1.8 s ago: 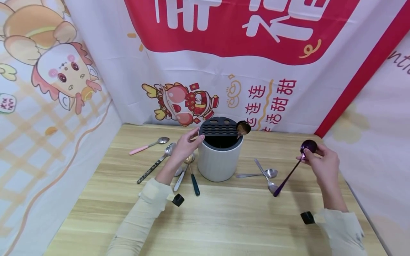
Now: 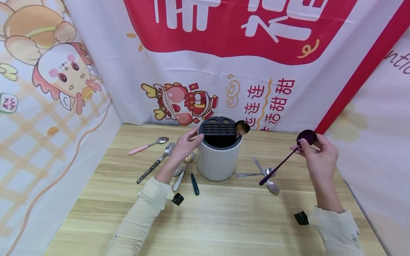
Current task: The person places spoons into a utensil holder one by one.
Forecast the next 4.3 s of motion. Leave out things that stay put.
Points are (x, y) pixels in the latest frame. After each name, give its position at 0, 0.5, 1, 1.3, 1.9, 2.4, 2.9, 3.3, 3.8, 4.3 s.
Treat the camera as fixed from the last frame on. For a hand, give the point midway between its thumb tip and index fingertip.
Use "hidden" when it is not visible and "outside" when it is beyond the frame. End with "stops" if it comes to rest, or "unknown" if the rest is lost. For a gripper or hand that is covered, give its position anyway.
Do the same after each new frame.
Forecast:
purple long-handled spoon: (287, 158) (283, 151) (281, 145) (279, 141) (277, 135) (275, 130) (273, 125) (268, 121) (260, 119) (249, 122)
right hand: (297, 137) (295, 130) (294, 125) (292, 122) (292, 115) (289, 111) (287, 107) (283, 102) (269, 103) (251, 108)

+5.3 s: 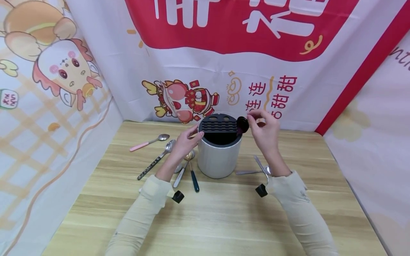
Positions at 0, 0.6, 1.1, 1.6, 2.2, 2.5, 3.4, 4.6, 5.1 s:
silver spoon: (256, 171) (256, 171) (256, 171) (256, 171) (256, 171) (256, 171) (258, 171) (265, 161) (265, 157)
right hand: (246, 115) (260, 124) (266, 135) (271, 147) (270, 159) (267, 165) (270, 169) (279, 157) (279, 153)

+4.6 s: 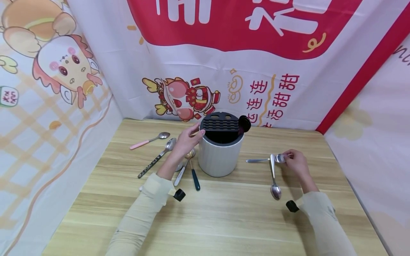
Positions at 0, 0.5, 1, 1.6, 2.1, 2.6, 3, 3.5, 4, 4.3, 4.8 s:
silver spoon: (267, 160) (267, 156) (268, 152) (272, 152) (273, 151) (273, 148) (273, 146) (273, 144) (274, 141) (274, 140) (274, 134)
right hand: (280, 156) (280, 152) (282, 149) (285, 145) (287, 141) (288, 137) (288, 135) (288, 134) (290, 130) (291, 128) (291, 122)

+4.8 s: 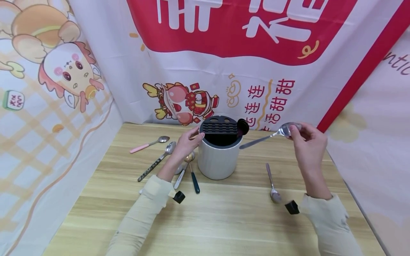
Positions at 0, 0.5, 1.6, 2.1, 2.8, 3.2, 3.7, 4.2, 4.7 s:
silver spoon: (270, 136) (264, 131) (246, 129) (240, 131) hidden hidden hidden hidden hidden
right hand: (287, 124) (280, 119) (255, 117) (240, 122) (245, 124) (254, 129) (265, 142) (271, 159) (271, 174)

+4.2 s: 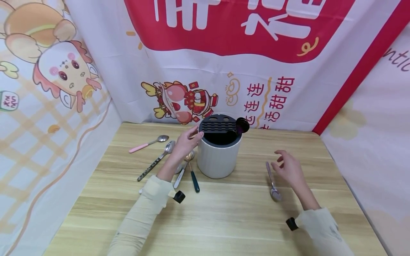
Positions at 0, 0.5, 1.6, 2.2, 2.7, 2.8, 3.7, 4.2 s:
silver spoon: (272, 181) (272, 181) (267, 184) (269, 183) (273, 178) (274, 176) (281, 167) (282, 164)
right hand: (271, 157) (271, 173) (270, 194) (275, 189) (279, 179) (280, 176) (284, 162) (285, 158)

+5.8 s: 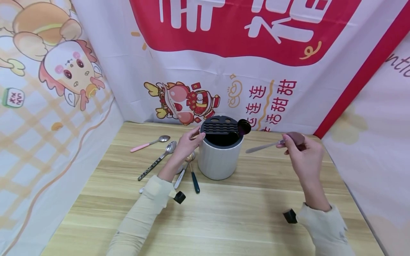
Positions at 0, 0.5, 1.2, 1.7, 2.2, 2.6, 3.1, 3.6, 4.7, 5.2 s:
silver spoon: (276, 144) (271, 138) (256, 133) (247, 133) (243, 132) (238, 133) hidden hidden hidden hidden
right hand: (279, 136) (274, 129) (258, 126) (244, 127) (235, 129) (231, 133) (233, 134) (251, 135) (239, 131) (238, 132)

